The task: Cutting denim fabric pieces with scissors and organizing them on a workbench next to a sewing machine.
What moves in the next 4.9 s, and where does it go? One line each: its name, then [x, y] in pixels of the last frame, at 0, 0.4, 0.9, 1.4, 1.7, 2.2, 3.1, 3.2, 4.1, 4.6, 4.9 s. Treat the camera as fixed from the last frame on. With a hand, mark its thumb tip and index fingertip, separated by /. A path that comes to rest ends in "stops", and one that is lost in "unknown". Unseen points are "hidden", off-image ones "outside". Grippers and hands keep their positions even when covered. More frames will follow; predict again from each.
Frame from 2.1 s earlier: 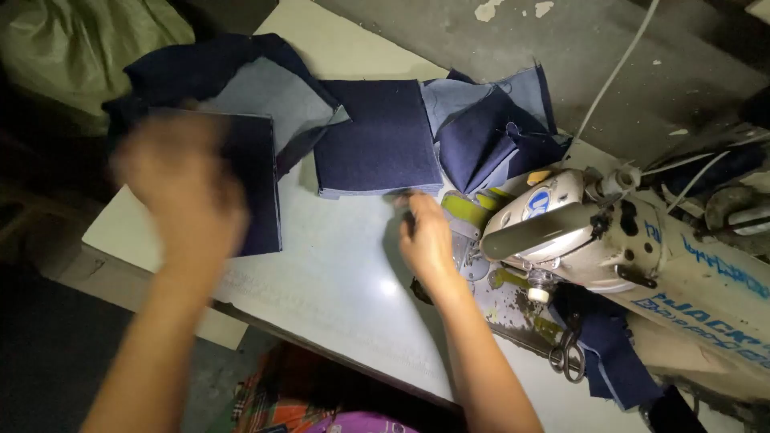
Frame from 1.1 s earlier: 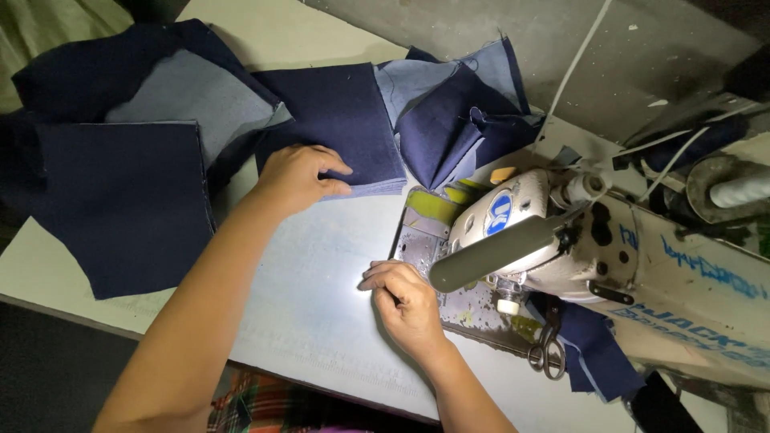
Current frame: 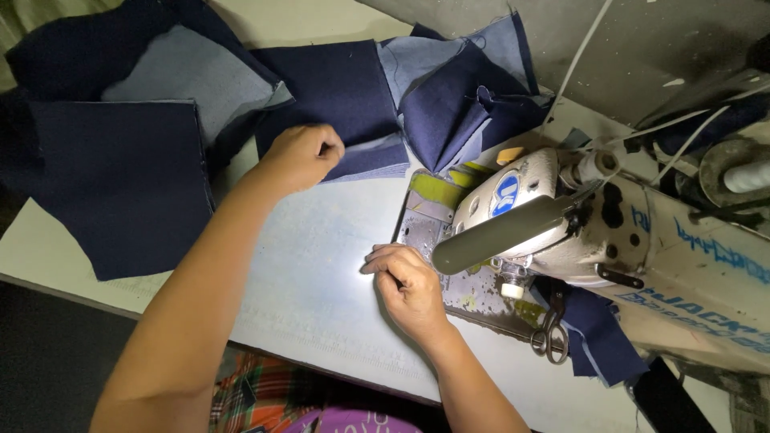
dark blue denim square: [327, 99] [321, 162] [365, 323] [335, 323] [327, 326] [335, 320] [332, 322] [332, 322] [337, 326] stops
metal scissors: [552, 325] [552, 325] [552, 325] [547, 332] [544, 342] [564, 407] outside outside [424, 430] [425, 426] [425, 409]
left hand: [337, 157]/[342, 154] [317, 226]/[315, 226] [356, 392]/[359, 387] [345, 356]/[340, 359] [386, 432]/[375, 409] [359, 396]/[385, 390] [372, 395]/[398, 388] [371, 394]/[399, 386] [372, 405]/[398, 395] [373, 339]/[380, 292] [374, 345]/[384, 300]
right hand: [379, 266]/[366, 273] [425, 278]/[409, 281] [388, 359]/[384, 340] [557, 363]/[560, 343] [529, 372]/[541, 353] outside outside outside outside outside outside

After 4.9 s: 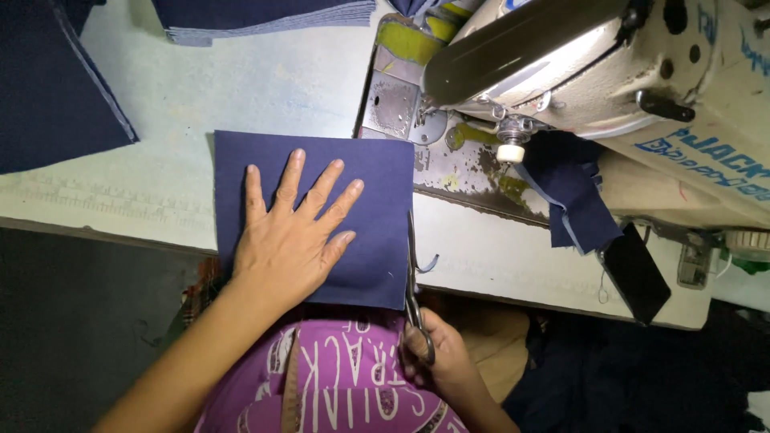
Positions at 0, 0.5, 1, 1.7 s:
dark blue denim square: [313, 223] [322, 237] [327, 245] [331, 248]
metal scissors: [413, 295] [416, 293] [421, 285] [430, 265]
left hand: [353, 236]/[361, 183] [358, 250]/[369, 201] [364, 266]/[375, 214] [364, 279]/[376, 227]
right hand: [405, 327]/[410, 341] [408, 324]/[409, 339] [417, 318]/[419, 332] [428, 291]/[420, 313]

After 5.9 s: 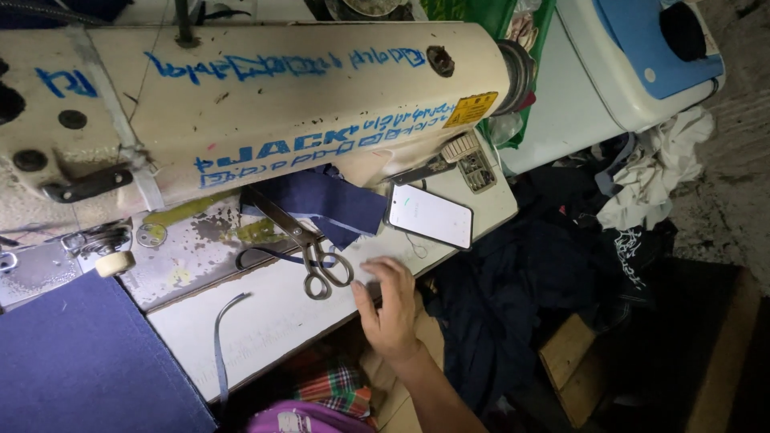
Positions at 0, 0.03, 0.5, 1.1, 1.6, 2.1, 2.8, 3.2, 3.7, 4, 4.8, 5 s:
dark blue denim square: [78, 373] [78, 373] [78, 373] [78, 373] [73, 397] [24, 427] [24, 426] [22, 430] outside outside outside outside
right hand: [355, 284]/[364, 267] [355, 283]/[365, 263] [346, 279]/[353, 257] [276, 317]/[270, 310] [121, 416]/[109, 396] outside/[59, 425] [74, 426]/[58, 422] [71, 431]/[62, 424] outside/[57, 429] outside/[57, 432] [108, 314]/[109, 259] [109, 303]/[118, 254]

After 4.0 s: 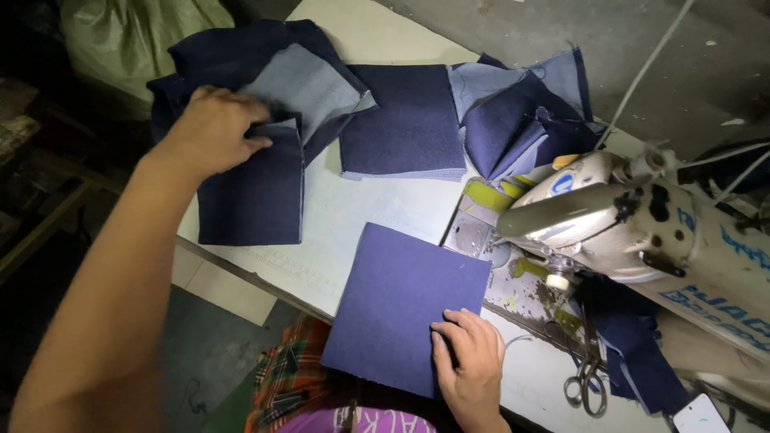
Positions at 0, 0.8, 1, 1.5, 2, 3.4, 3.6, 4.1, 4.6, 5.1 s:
dark blue denim square: [407, 310] [398, 358] [397, 355] [399, 348] [422, 353] [438, 363] [436, 363] [440, 292] [454, 281] [450, 292]
smaller denim rectangle: [250, 183] [415, 292] [414, 286] [418, 280] [396, 291] [413, 308] [411, 308] [381, 261] [395, 271] [389, 284]
metal scissors: [587, 364] [587, 364] [587, 364] [587, 364] [587, 364] [587, 364] [587, 364] [589, 372] [590, 381] [591, 384]
left hand: [267, 145]/[264, 125] [378, 270]/[371, 237] [372, 260]/[360, 231] [379, 248]/[377, 231] [430, 314]/[447, 279] [455, 351]/[472, 311] [455, 352]/[468, 309] [425, 278]/[425, 241] [398, 315]/[415, 301] [363, 349]/[415, 341]
right hand: [437, 337]/[435, 328] [486, 295]/[505, 268] [484, 288]/[506, 268] [483, 284]/[507, 263] [550, 328]/[554, 317] [467, 258]/[468, 260] [467, 256]/[466, 258] [552, 318]/[555, 311] [594, 415]/[602, 398] outside/[598, 413]

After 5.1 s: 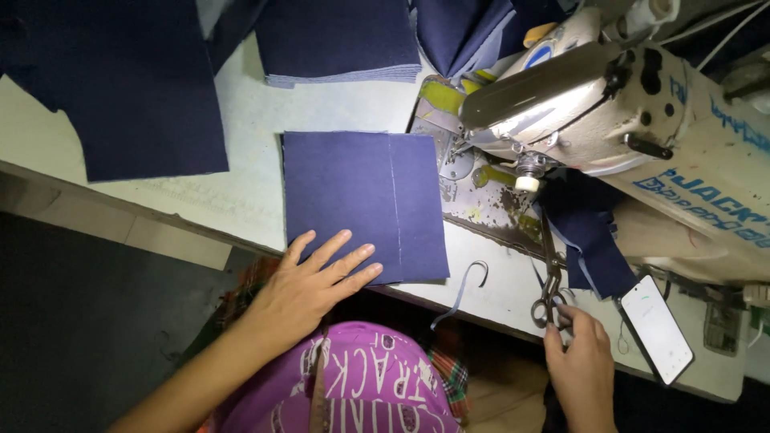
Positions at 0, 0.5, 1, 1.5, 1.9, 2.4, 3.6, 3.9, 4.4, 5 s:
dark blue denim square: [411, 209] [404, 209] [410, 206] [411, 207] [410, 208] [410, 213] [417, 230] [416, 237] [381, 251] [372, 254]
smaller denim rectangle: [343, 208] [338, 210] [346, 211] [344, 216] [346, 216] [344, 222] [350, 232] [351, 243] [355, 257] [356, 262]
metal scissors: [552, 283] [541, 285] [538, 338] [418, 326] [417, 336] [412, 321] [409, 303] [410, 283] [414, 276] [418, 264]
left hand: [322, 282]/[378, 267] [228, 246]/[241, 234] [319, 279]/[291, 296] [325, 290]/[283, 300] [319, 287]/[281, 298] [319, 293]/[280, 300] [375, 237]/[370, 187] [377, 248]/[374, 198] [378, 265]/[379, 213] [364, 256]/[374, 218]
right hand: [552, 330]/[560, 308] [538, 325]/[548, 301] [522, 363]/[529, 372] [413, 365]/[417, 375] [412, 375]/[417, 385] [408, 359]/[416, 377] [402, 332]/[408, 351] [414, 302]/[401, 334] [414, 297]/[404, 319] [420, 285]/[411, 307]

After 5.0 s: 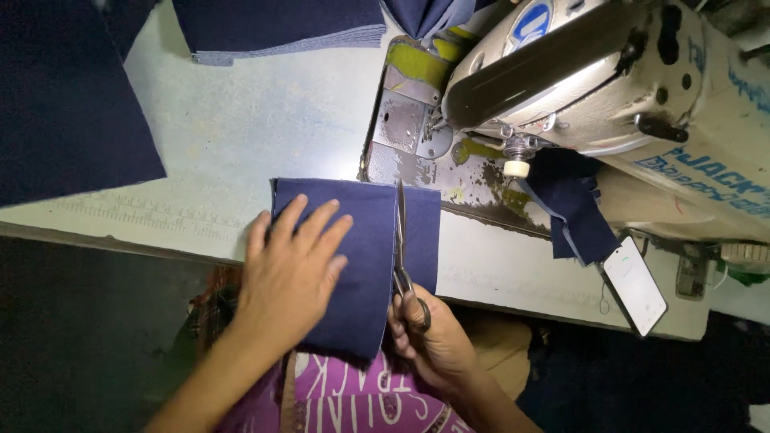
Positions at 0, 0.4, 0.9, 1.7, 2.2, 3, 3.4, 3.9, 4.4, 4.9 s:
dark blue denim square: [349, 267] [336, 273] [179, 223] hidden hidden hidden hidden hidden hidden hidden
smaller denim rectangle: [333, 265] [331, 269] [188, 214] outside stops
metal scissors: [401, 267] [407, 259] [499, 242] [535, 216] [534, 208] [532, 218] stops
denim offcut strip: [421, 238] [421, 238] [521, 214] [580, 188] [611, 202] stops
dark blue denim square: [277, 22] [277, 22] [277, 22] [277, 22] outside outside outside outside outside outside
left hand: [341, 262]/[347, 218] [323, 236]/[290, 194] [128, 214]/[43, 147] [253, 45]/[280, 31] [309, 32]/[309, 15] [287, 13]/[300, 25] [315, 43]/[310, 7] [312, 36]/[311, 9] [300, 28]/[299, 33] [286, 44]/[318, 31]
right hand: [405, 289]/[398, 310] [418, 273]/[407, 299] [484, 256]/[494, 272] [515, 213]/[534, 231] [515, 226]/[540, 234] [530, 240]/[530, 238] [447, 245]/[459, 224] [451, 238]/[460, 221] [453, 236]/[460, 221] [455, 243]/[460, 227]

